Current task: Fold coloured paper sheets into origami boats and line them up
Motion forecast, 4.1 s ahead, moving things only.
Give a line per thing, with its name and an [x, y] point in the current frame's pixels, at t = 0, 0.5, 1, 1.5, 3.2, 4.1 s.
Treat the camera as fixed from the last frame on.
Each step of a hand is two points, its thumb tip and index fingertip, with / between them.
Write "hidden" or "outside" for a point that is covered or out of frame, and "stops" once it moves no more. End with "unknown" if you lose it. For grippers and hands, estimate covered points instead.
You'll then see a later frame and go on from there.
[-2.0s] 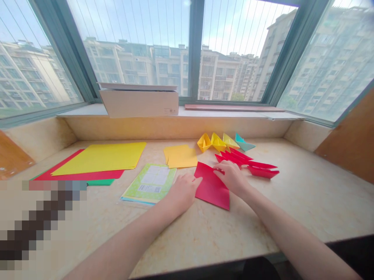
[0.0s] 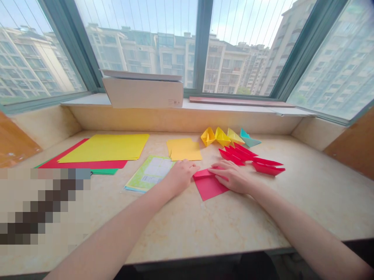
red square paper sheet: [210, 184] [213, 183] [214, 183] [214, 182] [213, 181] [210, 174]
left hand: [192, 174]/[200, 171] [201, 182]/[204, 173] [200, 179]/[204, 168] [199, 181]/[208, 179] [211, 195]/[207, 179] [205, 180]/[203, 183]
right hand: [218, 177]/[207, 171] [219, 174]/[210, 169] [221, 172]/[213, 170] [220, 174]/[213, 172] [221, 193]/[212, 180] unknown

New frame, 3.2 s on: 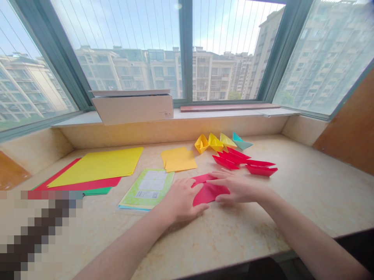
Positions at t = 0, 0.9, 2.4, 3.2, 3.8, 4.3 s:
red square paper sheet: [209, 190] [206, 182] [207, 187] [210, 186] [210, 193] [212, 197]
left hand: [207, 205]/[203, 188] [201, 190]/[200, 193] unknown

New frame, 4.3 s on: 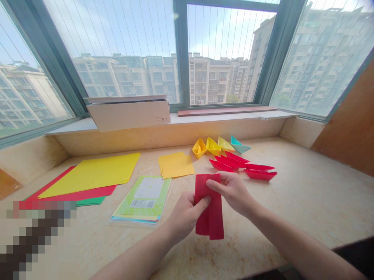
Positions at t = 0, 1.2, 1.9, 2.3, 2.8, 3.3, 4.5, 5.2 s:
red square paper sheet: [210, 206] [210, 199] [211, 196] [211, 191] [208, 192] [211, 183] [214, 187] [213, 189]
left hand: [213, 197]/[213, 207] [216, 203]/[213, 208] [216, 202]/[216, 205] [208, 204]/[211, 205] [210, 201]/[214, 209] [213, 196]/[215, 195] [211, 196]/[216, 202] [213, 201]/[218, 203]
right hand: [207, 182]/[209, 188] [211, 177]/[211, 182] [216, 168]/[214, 172] [216, 171]/[212, 167] [213, 189]/[208, 188] [208, 188]/[207, 188] [225, 166]/[219, 164] [222, 168]/[216, 170]

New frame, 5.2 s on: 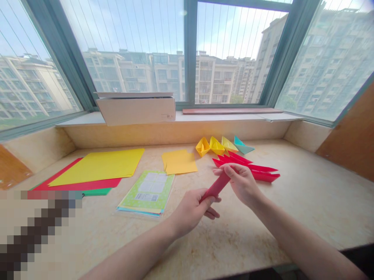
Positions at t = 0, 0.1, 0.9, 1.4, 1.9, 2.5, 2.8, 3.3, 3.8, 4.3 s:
red square paper sheet: [217, 187] [216, 187] [218, 187] [220, 188] [219, 184] [217, 185] [221, 184] [225, 183] [223, 183] [217, 195]
left hand: [216, 197]/[220, 200] [216, 198]/[219, 201] [216, 198]/[217, 211] [216, 198]/[221, 210] [216, 197]/[221, 207] [213, 192]/[221, 202] [219, 199]/[222, 207] [218, 199]/[220, 208] [216, 200]/[221, 209] [217, 195]/[226, 199]
right hand: [226, 166]/[221, 168] [225, 169]/[219, 170] [229, 170]/[219, 170] [231, 174]/[221, 173] [231, 174]/[220, 174] [218, 180]/[212, 183] [217, 184]/[214, 184] [212, 192]/[205, 190] [224, 175]/[216, 177] [228, 173]/[219, 177]

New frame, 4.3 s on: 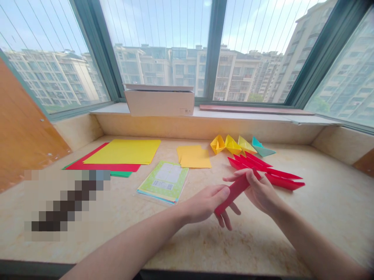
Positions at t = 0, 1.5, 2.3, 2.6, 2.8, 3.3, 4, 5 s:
red square paper sheet: [233, 192] [210, 182] [224, 206] [222, 205] [227, 202] [226, 198] [223, 198] [222, 192]
left hand: [234, 191]/[242, 197] [214, 172]/[212, 170] [231, 190]/[231, 189] [231, 188]/[227, 191] [222, 177]/[229, 188] [225, 177]/[231, 179] [226, 181]/[228, 181] [224, 177]/[227, 179]
right hand: [248, 171]/[236, 174] [221, 183]/[214, 179] [223, 181]/[220, 181] [225, 186]/[218, 184] [228, 183]/[220, 178] [239, 186]/[221, 175] [226, 179]/[224, 180] [229, 177]/[226, 172]

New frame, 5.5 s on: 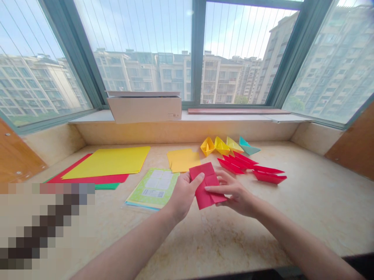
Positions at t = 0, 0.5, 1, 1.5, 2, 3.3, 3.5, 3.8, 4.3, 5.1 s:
red square paper sheet: [207, 185] [209, 187] [213, 181] [209, 178] [209, 179] [210, 183] [212, 182] [215, 177] [214, 178] [214, 183]
left hand: [206, 173]/[209, 172] [211, 178]/[212, 174] [215, 180]/[220, 177] [214, 180]/[216, 174] [214, 180]/[214, 177] [215, 182]/[217, 180] [218, 184]/[217, 182] [217, 183]/[217, 179] [214, 179]/[217, 181] [210, 178]/[213, 185]
right hand: [215, 205]/[205, 192] [214, 205]/[205, 194] [214, 188]/[211, 192] [219, 179]/[216, 183] [218, 181]/[221, 186] [217, 180]/[217, 174] [218, 177]/[219, 182] [220, 173]/[220, 176] [220, 174]/[218, 177] [216, 181]/[213, 183]

